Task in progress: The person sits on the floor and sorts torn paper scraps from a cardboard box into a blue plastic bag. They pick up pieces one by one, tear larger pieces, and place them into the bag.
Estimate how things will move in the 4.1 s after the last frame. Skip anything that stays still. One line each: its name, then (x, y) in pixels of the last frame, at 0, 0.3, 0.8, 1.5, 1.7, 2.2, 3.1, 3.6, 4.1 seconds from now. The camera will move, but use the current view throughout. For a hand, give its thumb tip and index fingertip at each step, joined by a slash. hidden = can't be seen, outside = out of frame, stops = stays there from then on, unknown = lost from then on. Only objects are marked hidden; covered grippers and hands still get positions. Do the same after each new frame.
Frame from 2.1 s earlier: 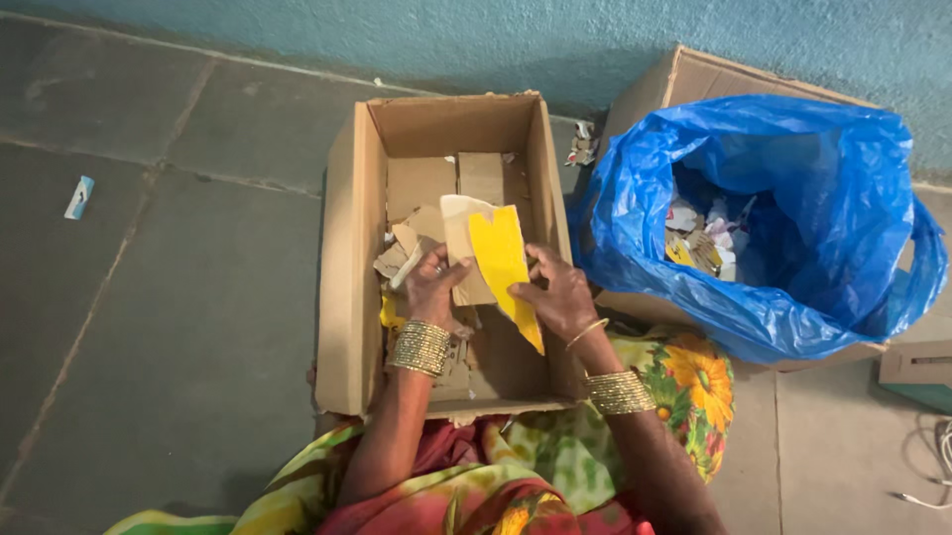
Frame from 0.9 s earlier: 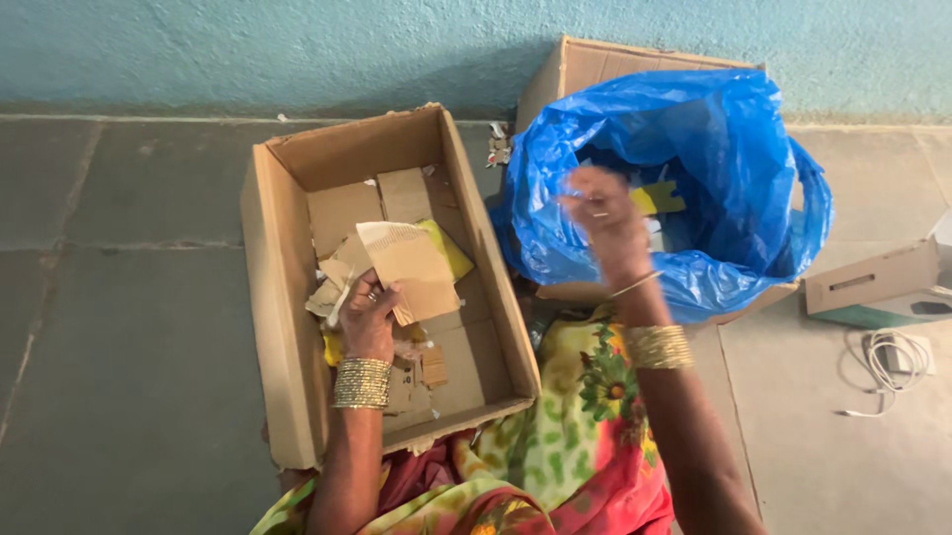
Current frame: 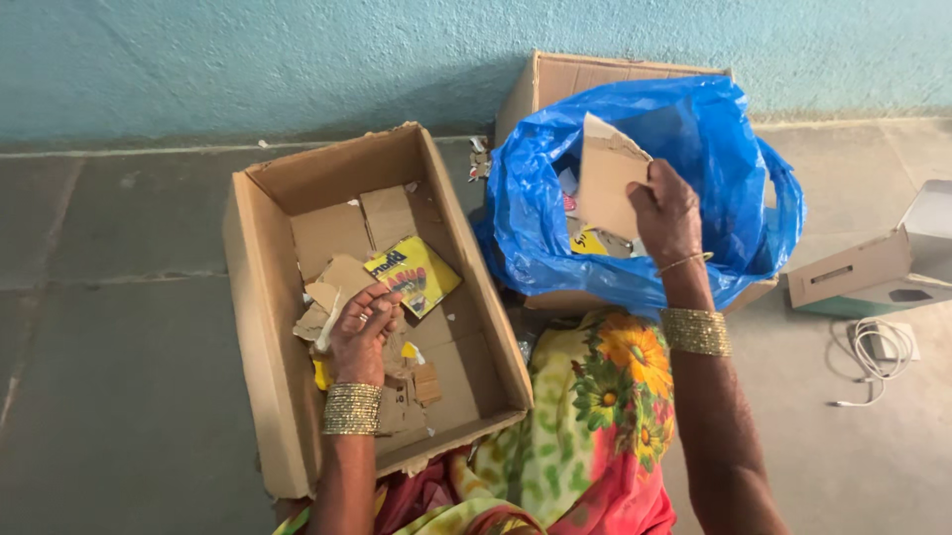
brown and yellow scrap with white torn edge: (611, 178) (601, 212) stops
yellow packaging piece with colourful print: (412, 275) (412, 275) (391, 266) (378, 259) (399, 285) (542, 164) (597, 240) stops
left hand: (385, 306)/(380, 288) (369, 302)/(358, 288) (342, 299)/(331, 295) (352, 298)/(342, 287) (385, 309)/(359, 276) (367, 305)/(352, 286) (309, 307)/(295, 302) (310, 304)/(297, 303) (365, 302)/(347, 286)
right hand: (629, 185)/(639, 180) (648, 197)/(634, 179) (427, 285)/(388, 250) (424, 268)/(416, 256) (432, 290)/(416, 275) (609, 195)/(599, 175) (397, 325)/(365, 284) (371, 329)/(354, 308) (426, 292)/(417, 278)

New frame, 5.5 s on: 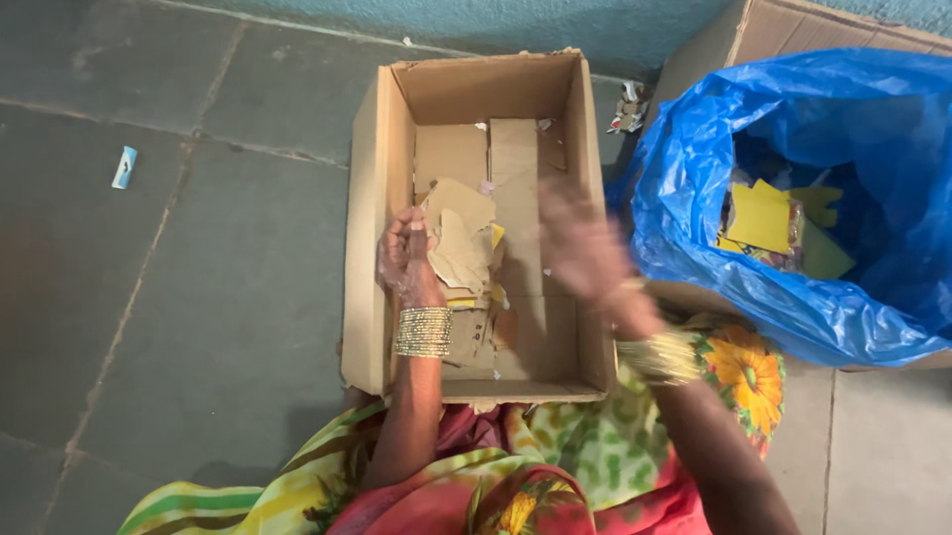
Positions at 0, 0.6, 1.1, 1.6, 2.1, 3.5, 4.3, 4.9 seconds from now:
yellow scrap with black lettering: (495, 235) (464, 229) (502, 241) (507, 242) (514, 246) (769, 239) stops
brown cardboard scrap with yellow patch: (458, 227) (458, 227) (458, 227) (458, 227) (458, 227) (458, 227) (475, 193) (506, 221)
left hand: (422, 221)/(413, 216) (420, 221)/(407, 212) (474, 236)/(461, 211) (472, 236)/(459, 211) (480, 240)/(470, 214) (420, 222)/(411, 215) (442, 225)/(418, 205) (460, 232)/(452, 208)
right hand: (538, 233)/(544, 194) (472, 230)/(464, 212) (528, 247)/(518, 234) (538, 257)/(521, 224) (547, 257)/(529, 224) (501, 234)/(477, 191) (532, 197)/(523, 175) (564, 227)/(562, 205)

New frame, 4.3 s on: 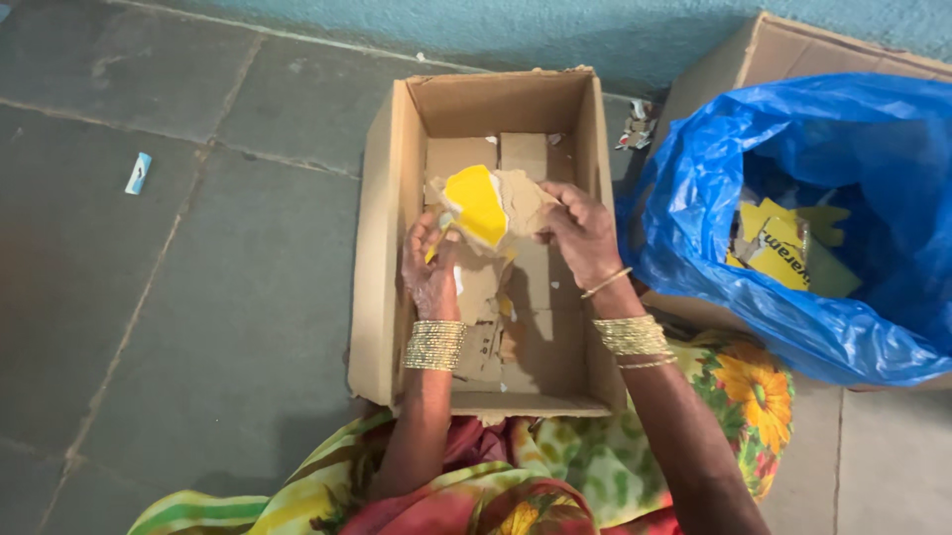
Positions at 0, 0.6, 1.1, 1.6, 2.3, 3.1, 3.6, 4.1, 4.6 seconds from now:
brown cardboard scrap with yellow patch: (492, 205) (521, 233) (859, 207) (779, 243) (779, 243) (779, 243) (779, 243) (779, 243) hidden
small white paper scrap: hidden hidden (444, 289) (444, 289) (494, 213) (768, 261) stops
yellow, white and brown cardboard piece: hidden hidden (481, 287) (481, 287) (481, 287) (481, 287) (486, 295) (572, 245) (823, 182)
left hand: (456, 236)/(432, 217) (474, 243)/(466, 219) (430, 235)/(418, 223) (405, 233)/(396, 220) (421, 237)/(410, 224) (475, 290)/(454, 257) (454, 282)/(452, 281) (467, 296)/(439, 255) (467, 285)/(443, 249)
right hand: (546, 211)/(538, 189) (578, 241)/(576, 219) (922, 243)/outside (557, 256)/(541, 229) (518, 242)/(504, 228) (534, 298)/(493, 259) (519, 276)/(499, 262) (593, 265)/(587, 237) (860, 223)/(874, 198)

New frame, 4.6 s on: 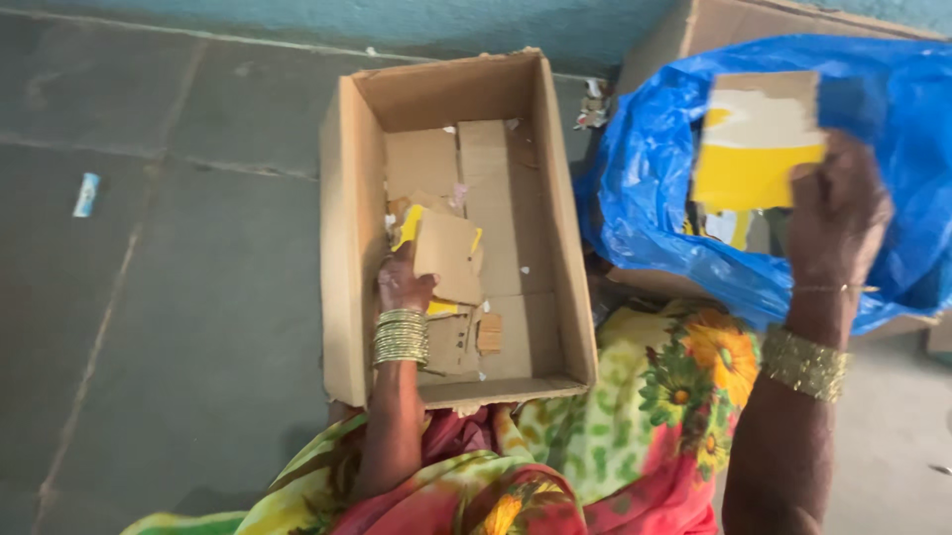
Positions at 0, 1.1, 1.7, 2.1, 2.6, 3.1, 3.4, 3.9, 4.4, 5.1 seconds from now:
yellow, white and brown cardboard piece: (759, 141) (744, 232) (744, 232) (744, 232) hidden hidden hidden hidden hidden hidden
plain brown cardboard square: (449, 256) (468, 266) (522, 240) (822, 147) (772, 185) (728, 219) (728, 219) hidden hidden hidden
rounded yellow cardboard scrap: (412, 223) (412, 223) (412, 223) (439, 240) (442, 238) (434, 237) (459, 189) (656, 146) (732, 213) (732, 213)
yellow rectangular cardboard piece: (443, 308) (443, 308) (443, 308) (443, 308) (443, 308) (443, 308) (443, 308) (443, 308) (445, 272) (451, 283)
left hand: (435, 276)/(408, 242) (438, 253)/(438, 244) (431, 245)/(427, 226) (437, 267)/(424, 239) (455, 288)/(426, 237) (456, 289)/(422, 229) (456, 288)/(412, 226) (453, 291)/(409, 232) (455, 291)/(420, 235) (455, 276)/(444, 251)
right hand: (800, 180)/(810, 154) (497, 262)/(487, 245) (555, 249)/(552, 229) (860, 167)/(865, 147) (655, 195)/(657, 180) (458, 228)/(456, 205) (508, 184)/(502, 167) (720, 179)/(717, 156) (775, 204)/(802, 175) (476, 269)/(469, 251)

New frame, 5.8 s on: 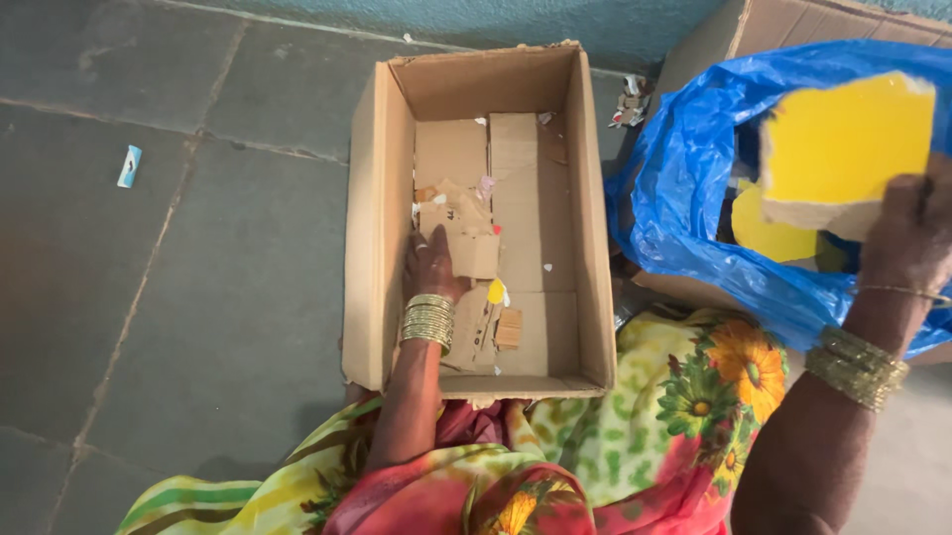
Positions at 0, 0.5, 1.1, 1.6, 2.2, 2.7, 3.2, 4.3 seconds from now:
yellow rectangular cardboard piece: (846, 152) (791, 217) stops
notched brown cardboard scrap: (466, 248) (459, 225) (490, 209) (803, 152) (786, 195) (772, 236) stops
plain brown cardboard piece: hidden hidden hidden hidden hidden (489, 281) (513, 254) (573, 264)
brown cardboard piece with printed numbers: hidden hidden hidden hidden hidden (466, 269) (475, 297) (478, 256)
left hand: (469, 284)/(438, 227) (458, 259)/(448, 227) (459, 228)/(467, 215) (451, 259)/(431, 222) (453, 295)/(438, 259) (468, 254)/(467, 238) (466, 247)/(461, 229) (471, 250)/(467, 225)
right hand: (898, 190)/(902, 175) (712, 205)/(725, 178) (546, 229)/(557, 187) (872, 211)/(884, 195) (734, 216)/(777, 179) (532, 269)/(549, 216) (514, 274)/(519, 250) (603, 269)/(609, 237)

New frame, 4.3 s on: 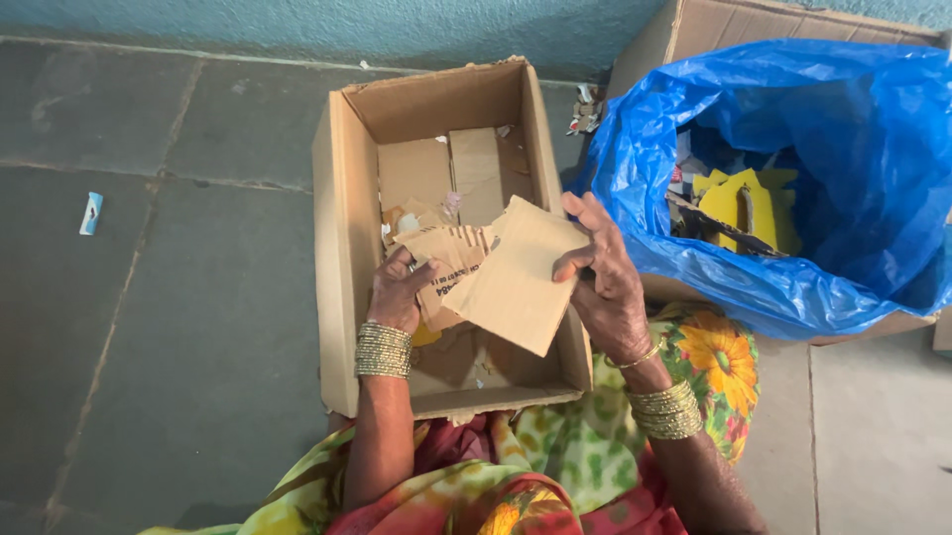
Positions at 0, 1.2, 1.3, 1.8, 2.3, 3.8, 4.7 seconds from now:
plain brown cardboard piece: (521, 275) (757, 171) (742, 193) (742, 193) (742, 193) hidden hidden
brown cardboard piece with printed numbers: (448, 272) (445, 270) (445, 270) (462, 270) (587, 213) (746, 192) (746, 192)
ragged brown cardboard scrap: (442, 260) (442, 260) (442, 260) (442, 260) (442, 260) (445, 260) (458, 272)
left hand: (440, 267)/(434, 243) (430, 261)/(423, 235) (430, 261)/(424, 235) (441, 267)/(440, 243) (439, 261)/(439, 238) (441, 299)/(420, 234) (455, 299)/(424, 237)
right hand: (563, 275)/(563, 244) (784, 206)/(780, 183) (771, 222)/(768, 186) (512, 287)/(526, 217) (628, 244)/(654, 190) (497, 258)/(499, 235) (513, 260)/(511, 240)

